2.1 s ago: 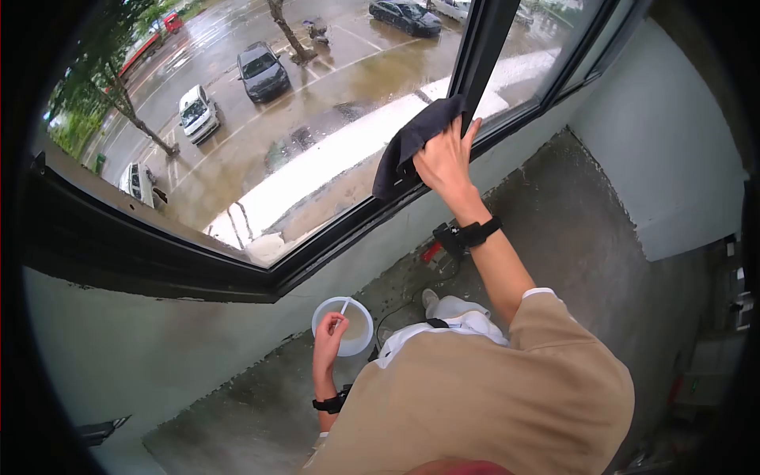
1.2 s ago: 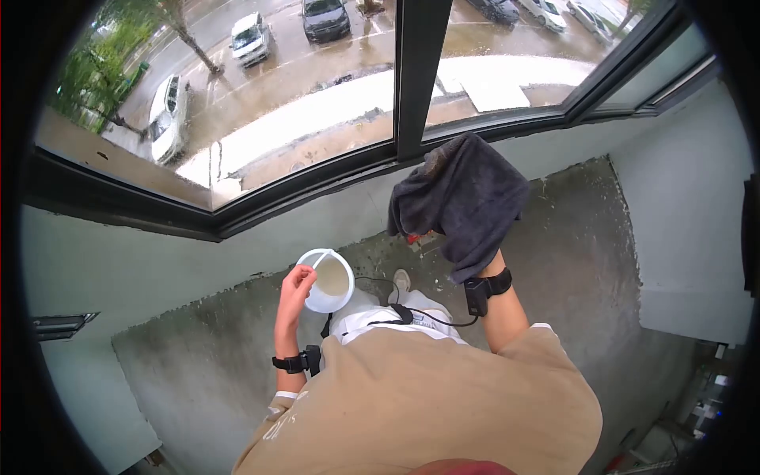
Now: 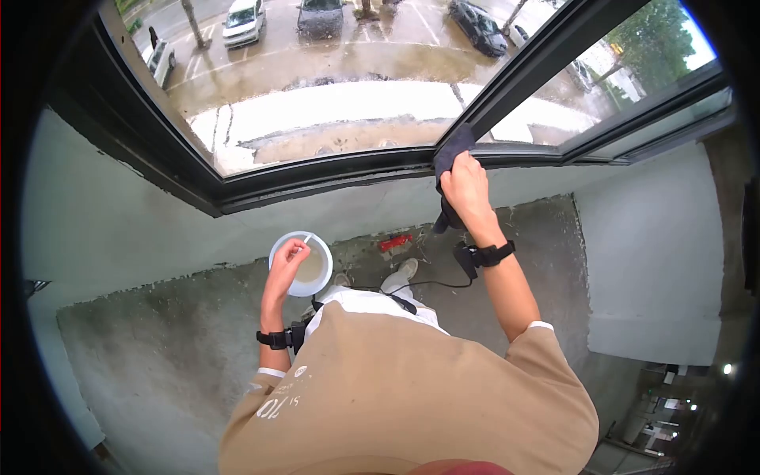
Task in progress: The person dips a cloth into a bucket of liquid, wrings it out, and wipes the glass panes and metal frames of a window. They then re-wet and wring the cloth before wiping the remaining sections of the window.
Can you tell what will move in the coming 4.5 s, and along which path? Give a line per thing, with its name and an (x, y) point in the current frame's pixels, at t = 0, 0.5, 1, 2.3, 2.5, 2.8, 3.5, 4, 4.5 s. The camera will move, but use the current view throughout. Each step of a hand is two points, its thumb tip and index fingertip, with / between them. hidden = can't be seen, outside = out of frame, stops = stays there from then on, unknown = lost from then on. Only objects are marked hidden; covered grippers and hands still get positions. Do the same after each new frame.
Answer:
dark gray cloth: (452, 156) (396, 190) (453, 165) (524, 125) (522, 110) (581, 72) (559, 83) (635, 36) (659, 30)
small white plastic bucket: (300, 264) (311, 263) (307, 263) (374, 248) (375, 242) (376, 240) (374, 242) (381, 234) (386, 248)
left hand: (307, 250)/(306, 252) (308, 248)/(309, 251) (309, 246)/(309, 247) (366, 229)/(363, 232) (368, 227)/(366, 230) (372, 226)/(370, 228) (375, 225)/(373, 228) (386, 212)/(384, 216) unknown
right hand: (451, 169)/(458, 161) (418, 159)/(427, 159) (474, 150)/(482, 137) (502, 119)/(522, 104) (494, 114)/(511, 87) (569, 63)/(585, 54) (540, 86)/(542, 52) (628, 7)/outside unknown

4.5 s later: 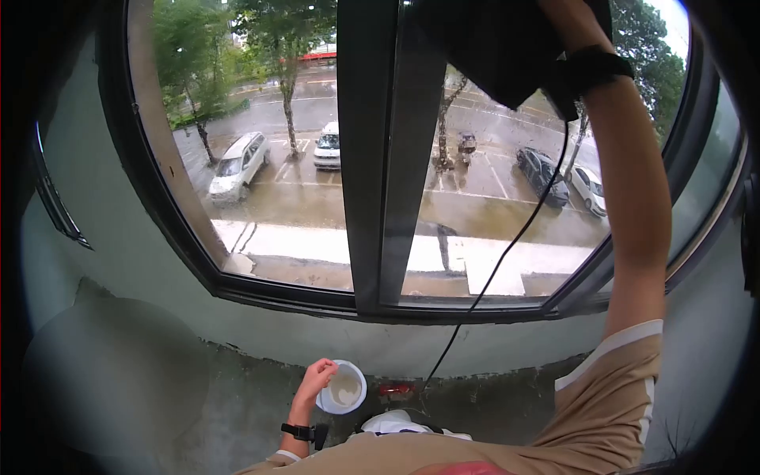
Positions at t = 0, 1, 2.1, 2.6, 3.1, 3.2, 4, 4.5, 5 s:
dark gray cloth: (546, 65) (621, 32) outside outside outside (507, 23) outside (680, 73) (668, 135)
small white plastic bucket: (321, 373) (331, 398) (328, 365) hidden hidden hidden (343, 371) (342, 368) (344, 379)

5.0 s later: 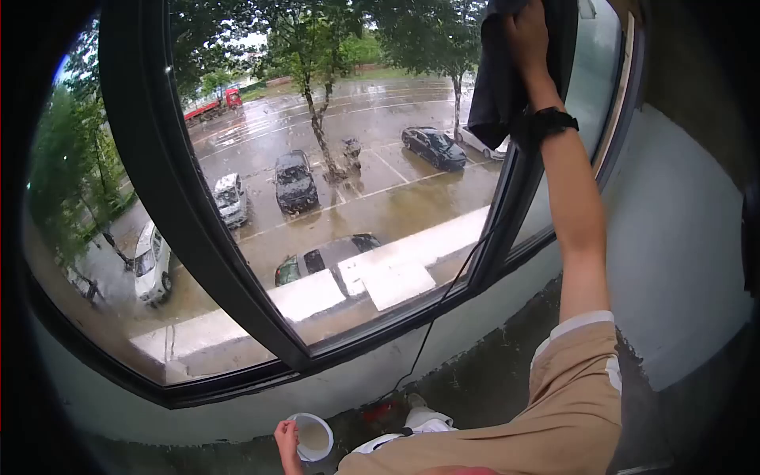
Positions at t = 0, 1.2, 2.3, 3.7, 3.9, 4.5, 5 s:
dark gray cloth: (513, 65) (377, 149) (274, 95) (403, 178) (406, 196) (427, 292) (440, 279)
small white plastic bucket: (308, 437) (310, 451) (305, 461) (311, 451) (314, 447) (313, 447) (309, 452)
left hand: (292, 422)/(293, 424) (295, 436)/(296, 437) (294, 447)/(296, 449) (300, 438)/(301, 439) (302, 437)/(303, 438) (299, 434)/(301, 436) (294, 438)/(297, 440)
right hand: (506, 6)/outside (324, 148)/(313, 103) (192, 36)/outside (389, 69)/(414, 32) (388, 109)/(416, 70) (436, 272)/(459, 271) (458, 253)/(475, 256)

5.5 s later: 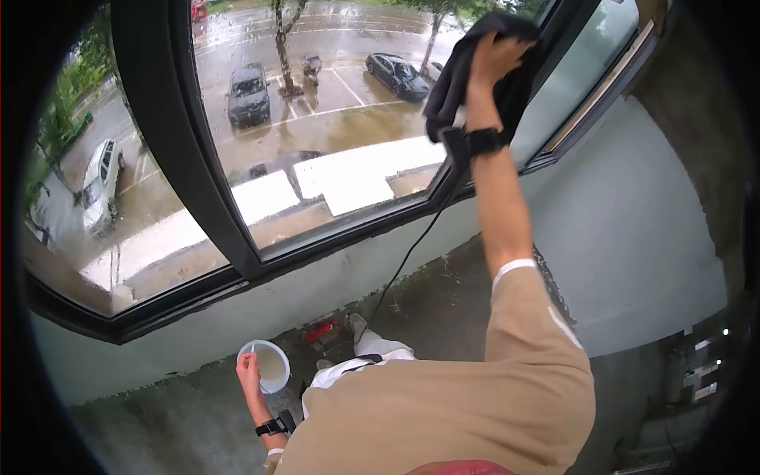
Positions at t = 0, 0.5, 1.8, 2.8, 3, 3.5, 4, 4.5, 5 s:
dark gray cloth: (481, 74) (477, 88) (393, 210) (330, 277) (298, 297) (284, 312) (287, 319) (267, 337) (255, 338)
small white plastic bucket: (264, 367) (269, 362) (257, 381) (266, 378) (262, 370) (247, 362) (240, 369) (246, 369) (247, 379)
left hand: (252, 352)/(255, 355) (257, 349)/(261, 351) (245, 368)/(247, 370) (261, 365)/(262, 364) (265, 360)/(257, 348) (263, 356)/(258, 351) (246, 354)/(244, 360) (246, 350)/(246, 355) (262, 357)/(259, 358)
right hand: (487, 23)/(524, 28) (495, 44)/(523, 37) (417, 186)/(409, 186) (356, 240)/(325, 245) (319, 256)/(288, 274) (298, 282)/(286, 289) (303, 278)/(305, 293) (272, 300)/(253, 331) (254, 326)/(245, 346)

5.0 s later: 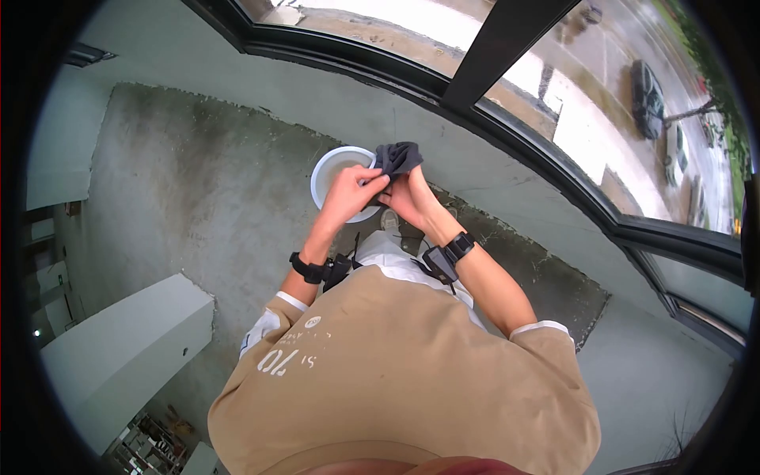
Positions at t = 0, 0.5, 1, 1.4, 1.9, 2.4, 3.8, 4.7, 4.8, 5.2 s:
dark gray cloth: (398, 159) (415, 163) (523, 182) (634, 229) (578, 114) hidden (555, 103) (535, 163) (555, 178) (579, 202)
small white plastic bucket: (348, 183) (375, 188) (354, 192) (362, 189) (354, 184) (342, 194) (346, 202) (356, 193) (357, 193) (361, 187)
left hand: (385, 181)/(380, 177) (368, 171)/(379, 175) (346, 157)/(360, 168) (344, 153)/(354, 156) (346, 153)/(354, 155) (337, 161)/(345, 162) (341, 171)/(346, 173) (351, 162)/(357, 163) (354, 162)/(360, 163) (356, 157)/(362, 159)
right hand: (410, 149)/(378, 155) (456, 148)/(414, 139) (567, 200)/(549, 165) (653, 241)/(654, 217) (558, 118)/(545, 94) unknown

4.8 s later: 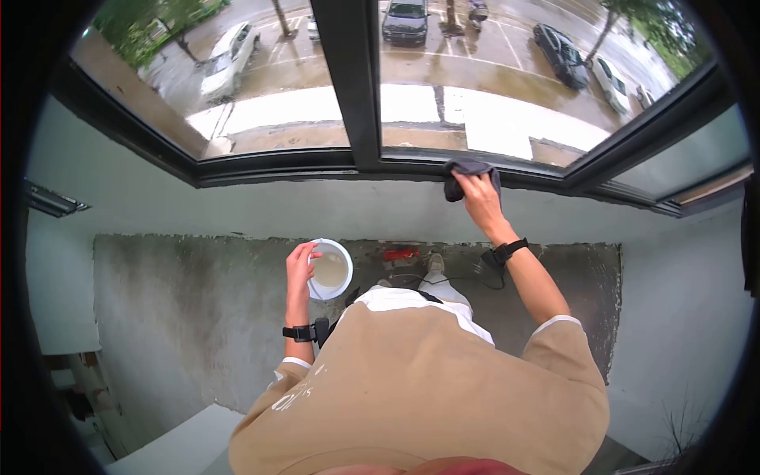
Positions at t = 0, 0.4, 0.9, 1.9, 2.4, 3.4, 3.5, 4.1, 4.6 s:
dark gray cloth: (471, 176) (503, 181) (394, 163) (469, 144) (578, 143) outside hidden (510, 120) (658, 179)
small white plastic bucket: (323, 268) (324, 263) (327, 264) (334, 255) (323, 265) (323, 273) (319, 278) (338, 279) (432, 284)
left hand: (310, 245)/(316, 245) (310, 241)/(316, 241) (309, 239)/(316, 239) (319, 229)/(325, 230) (308, 238)/(314, 238) (309, 253)/(313, 253) (309, 254)/(314, 253) (327, 256)/(332, 256) (421, 257)/(422, 257)
right hand: (470, 189)/(456, 172) (505, 183)/(508, 166) (401, 174)/(403, 156) (455, 151)/(464, 138) (580, 145)/(593, 138) unknown

